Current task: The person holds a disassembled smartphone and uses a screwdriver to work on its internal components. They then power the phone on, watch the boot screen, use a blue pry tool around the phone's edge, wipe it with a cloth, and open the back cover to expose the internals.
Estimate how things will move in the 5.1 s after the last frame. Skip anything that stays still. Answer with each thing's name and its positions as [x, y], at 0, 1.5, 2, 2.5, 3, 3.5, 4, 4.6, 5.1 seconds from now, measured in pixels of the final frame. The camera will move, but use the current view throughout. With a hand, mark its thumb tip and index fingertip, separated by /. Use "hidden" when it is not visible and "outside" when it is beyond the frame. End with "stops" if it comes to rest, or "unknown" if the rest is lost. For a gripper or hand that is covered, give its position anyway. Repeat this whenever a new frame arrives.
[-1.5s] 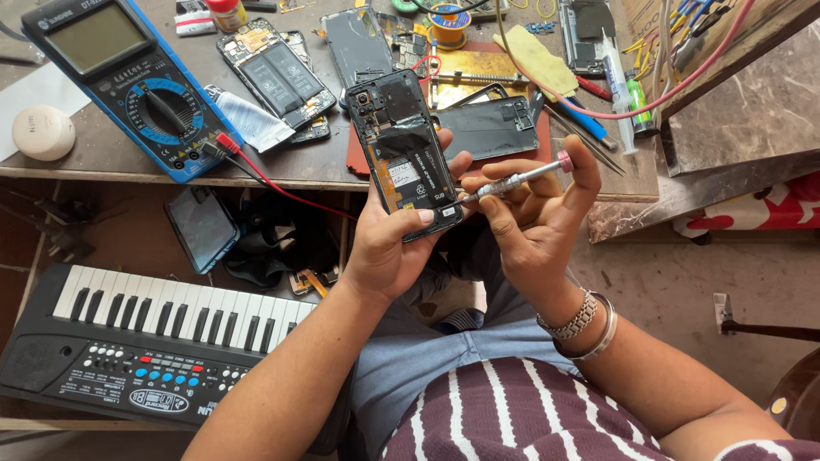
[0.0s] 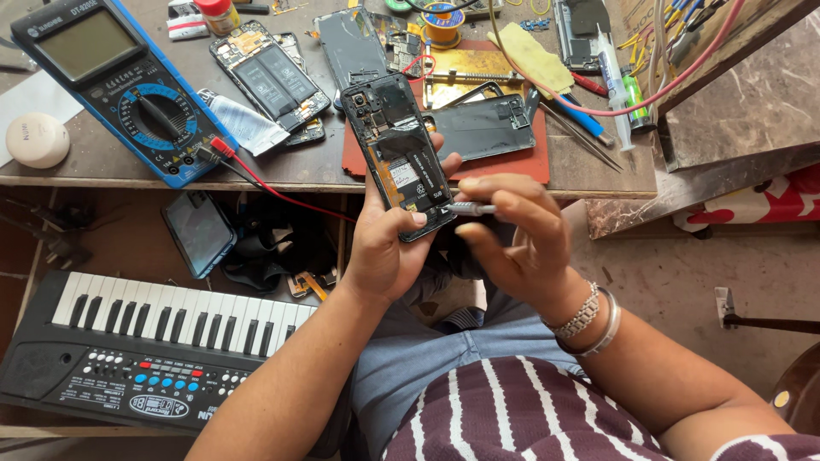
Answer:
black smartphone with exposed battery and orange flex cable: [400, 158] [401, 158] [394, 155] [394, 156] [398, 158] [437, 213] [454, 231] stops
silver precision screwdriver with pink cap: [479, 209] [505, 185] [585, 117] [595, 122] [599, 125] [584, 172] [550, 156] [552, 154] [564, 159]
left hand: [419, 223]/[406, 133] [412, 224]/[416, 133] [390, 189]/[403, 125] [389, 189]/[403, 127] [392, 187]/[413, 134] [393, 174]/[456, 155] [408, 186]/[487, 172] stops
right hand: [465, 227]/[501, 198] [481, 207]/[557, 145] [560, 124]/[650, 97] [570, 130]/[657, 102] [569, 134]/[660, 103] [556, 181]/[665, 149] [518, 165]/[632, 135] [518, 166]/[625, 139] [533, 169]/[638, 149]

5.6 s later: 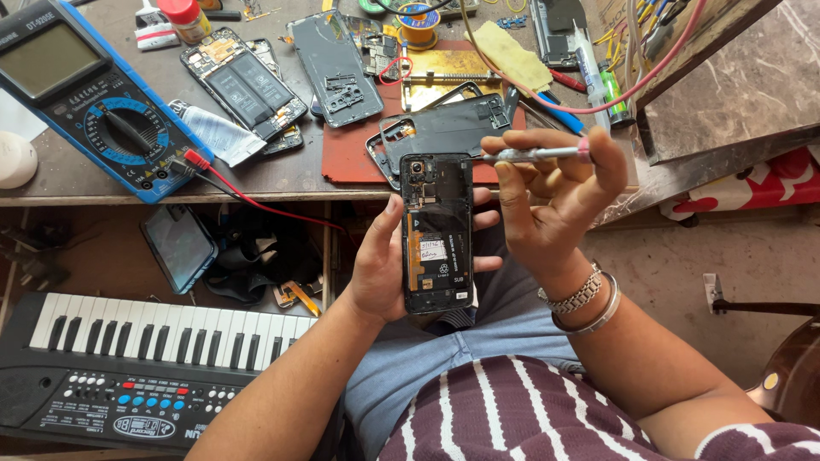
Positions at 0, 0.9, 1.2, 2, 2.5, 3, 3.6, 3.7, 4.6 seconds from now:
black smartphone with exposed battery and orange flex cable: [437, 233] [440, 238] [433, 233] [397, 206] [392, 184] [385, 174] [382, 171] [378, 169] [388, 161]
silver precision screwdriver with pink cap: [536, 154] [543, 140] [549, 169] [556, 92] [554, 92] [556, 104] [542, 136] [535, 149] [486, 200]
left hand: [392, 193]/[465, 176] [439, 230]/[451, 175] [428, 224]/[453, 172] [353, 178]/[407, 143] [336, 173]/[399, 141] [342, 178]/[393, 135] [346, 180]/[392, 133] [341, 178]/[384, 131] [369, 246]/[394, 127]
right hand: [504, 169]/[593, 135] [518, 144]/[561, 115] [517, 184]/[612, 141] [534, 105]/[611, 66] [530, 105]/[606, 65] [535, 115]/[618, 77] [527, 141]/[583, 97] [524, 156]/[573, 112] [471, 216]/[533, 140]

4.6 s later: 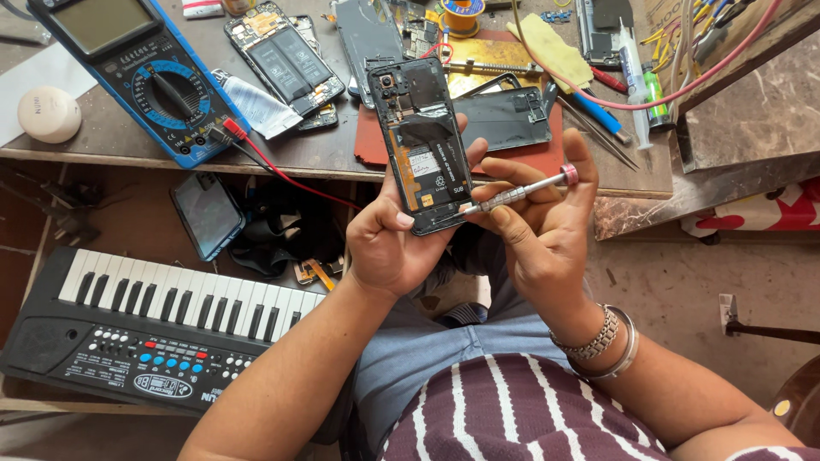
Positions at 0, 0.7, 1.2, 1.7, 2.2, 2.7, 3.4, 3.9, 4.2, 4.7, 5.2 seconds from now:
silver precision screwdriver with pink cap: [515, 193] [500, 200] [501, 201] [502, 200] [502, 199] [500, 198] [487, 229] [481, 219] stops
left hand: [396, 228]/[429, 112] [406, 234]/[440, 120] [409, 234]/[441, 120] [415, 234]/[441, 121] [414, 230]/[438, 119] [407, 226]/[438, 119] [416, 205]/[433, 123] [412, 194]/[429, 121] [413, 195]/[428, 122] [413, 195]/[427, 120] [411, 202]/[431, 126]
right hand: [499, 208]/[569, 136] [486, 215]/[549, 139] [486, 216]/[551, 141] [486, 215]/[553, 142] [484, 215]/[551, 140] [485, 216]/[553, 140] [466, 249]/[530, 189] [499, 205]/[512, 159] [496, 210]/[511, 176] [502, 213]/[512, 173] [463, 237]/[516, 171]

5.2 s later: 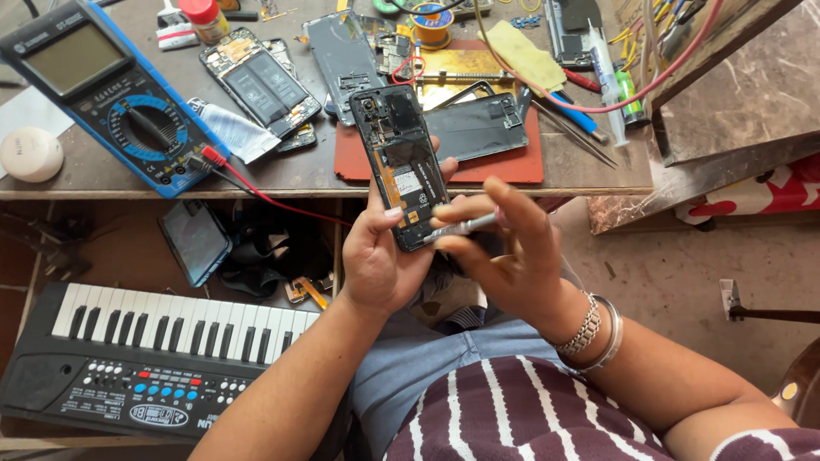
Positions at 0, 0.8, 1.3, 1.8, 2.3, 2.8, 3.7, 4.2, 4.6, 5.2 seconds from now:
silver precision screwdriver with pink cap: [464, 227] [575, 116] [564, 116] [555, 143] [502, 199] [471, 223] [453, 215] [426, 214] [432, 212] [425, 207]
left hand: [393, 216]/[409, 139] [388, 216]/[404, 134] [387, 216]/[404, 134] [385, 209]/[399, 131] [381, 205]/[404, 130] [383, 204]/[399, 128] [389, 197]/[403, 133] stops
right hand: [446, 246]/[490, 180] [554, 122]/[621, 92] [546, 123]/[604, 91] [540, 146]/[606, 116] [482, 209]/[562, 160] [458, 235]/[511, 186] [443, 232]/[482, 170] [397, 232]/[418, 176] [420, 211]/[430, 167] [419, 225]/[431, 158]

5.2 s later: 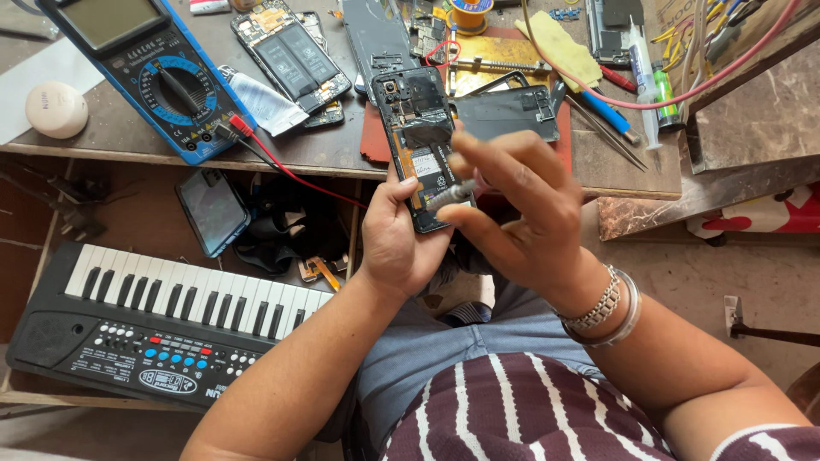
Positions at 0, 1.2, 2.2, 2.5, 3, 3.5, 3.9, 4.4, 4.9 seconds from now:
silver precision screwdriver with pink cap: [455, 193] [475, 185] [504, 181] [488, 191] [498, 185] [498, 184] [498, 184] [490, 187] [452, 212]
right hand: [445, 212]/[467, 144] [477, 188]/[478, 143] [483, 199]/[570, 120] [464, 212]/[541, 138] [474, 201]/[553, 133] [473, 201]/[551, 133] [475, 202]/[552, 135] [484, 205]/[489, 120] [439, 227]/[443, 152]

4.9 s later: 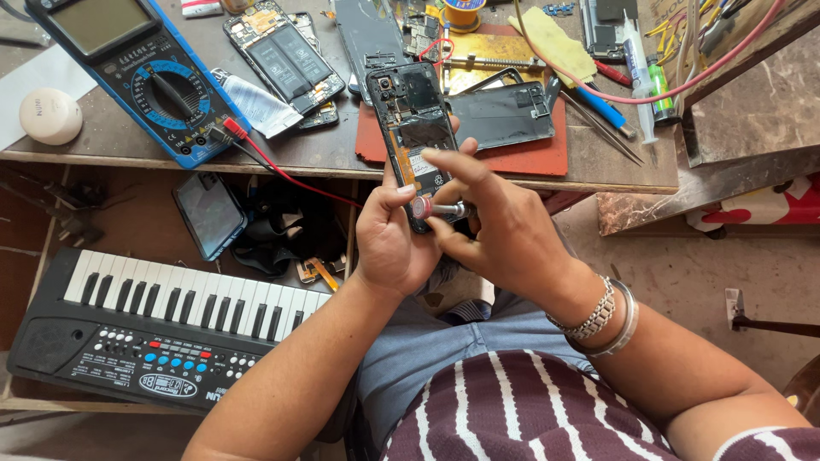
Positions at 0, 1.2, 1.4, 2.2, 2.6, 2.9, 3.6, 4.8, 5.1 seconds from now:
black smartphone with exposed battery and orange flex cable: [418, 147] [417, 146] [423, 147] [424, 150] [424, 150] [423, 149] [420, 148] [419, 176] [420, 178]
silver precision screwdriver with pink cap: [448, 210] [478, 206] [504, 166] [501, 165] [503, 169] [479, 217] [493, 207] [615, 125] [611, 105]
left hand: [409, 191]/[426, 117] [408, 191]/[428, 113] [412, 201]/[432, 115] [416, 199]/[434, 119] [417, 200]/[437, 120] [421, 201]/[431, 117] [420, 201]/[427, 117] [394, 177]/[434, 123] [396, 178]/[431, 124]
right hand: [435, 226]/[438, 150] [457, 218]/[471, 178] [503, 189]/[513, 107] [490, 178]/[550, 107] [488, 184]/[548, 124] [474, 243]/[518, 211] [503, 199]/[546, 172] [596, 129]/[685, 102] [592, 111]/[680, 83]

